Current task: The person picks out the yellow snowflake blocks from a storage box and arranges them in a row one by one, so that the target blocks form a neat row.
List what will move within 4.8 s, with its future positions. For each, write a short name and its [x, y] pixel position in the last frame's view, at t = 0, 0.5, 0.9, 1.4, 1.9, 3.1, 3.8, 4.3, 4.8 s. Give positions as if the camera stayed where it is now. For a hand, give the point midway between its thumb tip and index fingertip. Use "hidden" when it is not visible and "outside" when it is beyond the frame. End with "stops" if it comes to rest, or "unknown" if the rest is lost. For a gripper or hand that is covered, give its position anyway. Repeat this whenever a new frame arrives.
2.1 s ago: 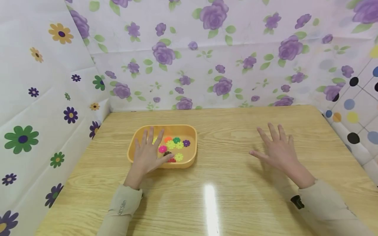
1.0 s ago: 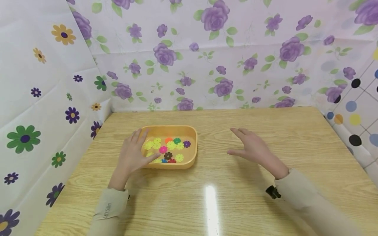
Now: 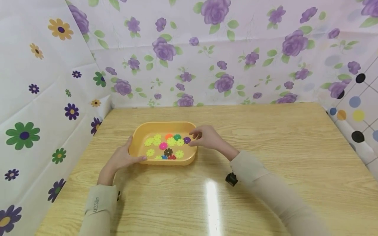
yellow snowflake block: [180, 154] [180, 154] [179, 155] [176, 153] [173, 152] [169, 148] [193, 126] [212, 130] [212, 134]
right hand: [187, 139] [177, 146] [174, 151] [171, 151] [171, 150] [170, 147] [191, 127] [208, 130] [204, 123]

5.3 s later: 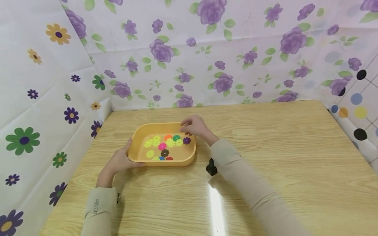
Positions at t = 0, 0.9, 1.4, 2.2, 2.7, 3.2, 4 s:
yellow snowflake block: [179, 142] hidden hidden [175, 138] [196, 128] [215, 130] [222, 134]
right hand: [178, 128] [181, 139] [181, 142] [173, 135] [194, 125] [213, 127] [220, 131]

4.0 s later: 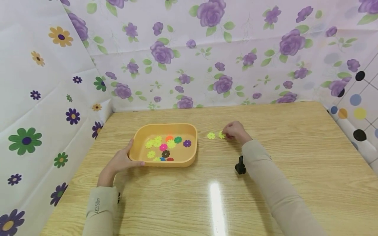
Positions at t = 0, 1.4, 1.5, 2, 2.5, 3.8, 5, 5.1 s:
right hand: [220, 131] [182, 126] [180, 127] [167, 133] [166, 138] [171, 145] [165, 137] [166, 136]

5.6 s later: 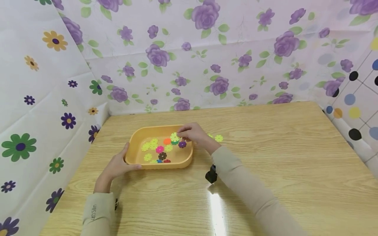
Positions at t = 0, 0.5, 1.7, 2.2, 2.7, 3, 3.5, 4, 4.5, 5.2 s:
yellow snowflake block: [175, 137] [193, 134] [230, 139] stops
right hand: [175, 133] [193, 131] [230, 133] [206, 127] [175, 132] [165, 133] [165, 144] [167, 146] [167, 148] [170, 149]

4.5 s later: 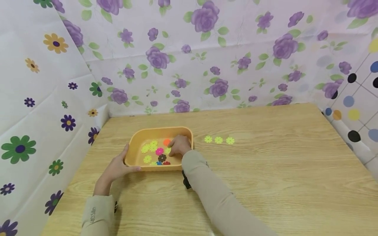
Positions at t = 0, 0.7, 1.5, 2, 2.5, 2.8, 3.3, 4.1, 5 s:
yellow snowflake block: [168, 151] [169, 151] [168, 148] [174, 145] [185, 143] [193, 142] [213, 138] [241, 140] [239, 140]
right hand: [167, 150] [170, 151] [168, 145] [175, 142] [185, 139] [194, 138] [212, 135] [239, 136] [239, 135]

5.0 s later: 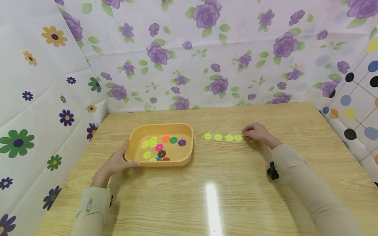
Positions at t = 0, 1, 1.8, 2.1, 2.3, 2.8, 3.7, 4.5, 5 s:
yellow snowflake block: [152, 159] [152, 159] [152, 159] [152, 159] [152, 159] [152, 159] [151, 159] [153, 155] [153, 150]
right hand: [239, 132] [206, 133] [175, 140] [164, 145] [159, 147] [152, 155] [150, 157] [153, 152] [154, 146]

